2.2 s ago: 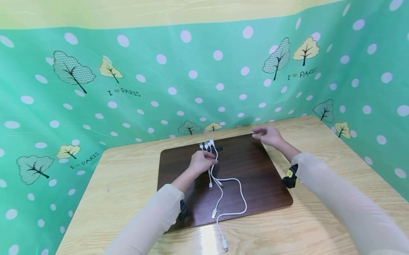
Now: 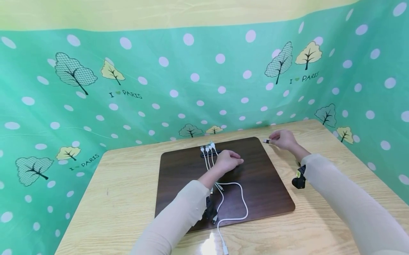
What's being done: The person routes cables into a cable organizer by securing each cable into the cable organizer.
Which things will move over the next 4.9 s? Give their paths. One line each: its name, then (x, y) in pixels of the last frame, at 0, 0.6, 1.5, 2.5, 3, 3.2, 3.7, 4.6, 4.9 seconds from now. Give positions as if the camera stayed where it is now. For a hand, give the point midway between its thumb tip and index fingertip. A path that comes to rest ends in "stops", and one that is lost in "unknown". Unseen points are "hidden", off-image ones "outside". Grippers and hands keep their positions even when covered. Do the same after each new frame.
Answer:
short black USB cable: (291, 151) (291, 151) (290, 153) (293, 157) (290, 159) (288, 160) (279, 159) (258, 159) (248, 160)
left hand: (240, 161) (246, 162) (253, 165) (245, 165) (241, 166) (239, 166) stops
right hand: (269, 141) (269, 141) (269, 142) (273, 145) (273, 144) (272, 143) (265, 141) (243, 136) (234, 138)

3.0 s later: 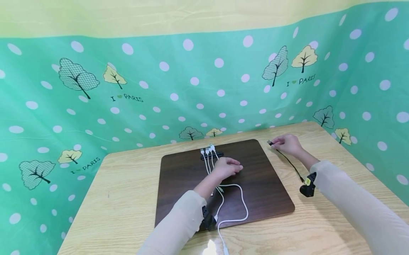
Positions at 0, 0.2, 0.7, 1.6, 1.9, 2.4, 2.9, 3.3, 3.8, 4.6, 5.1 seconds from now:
short black USB cable: (288, 159) (286, 160) (276, 159) (256, 158) (246, 159) (235, 157) (232, 155) (230, 158) (226, 163) (223, 166) (222, 167)
left hand: (240, 167) (238, 167) (236, 166) (237, 166) (237, 166) (241, 169) (239, 169) (235, 172) (230, 176) (226, 179) (225, 179)
right hand: (272, 146) (270, 144) (263, 142) (242, 137) (234, 139) (223, 138) (222, 135) (222, 135) (220, 141) (218, 146) (216, 147)

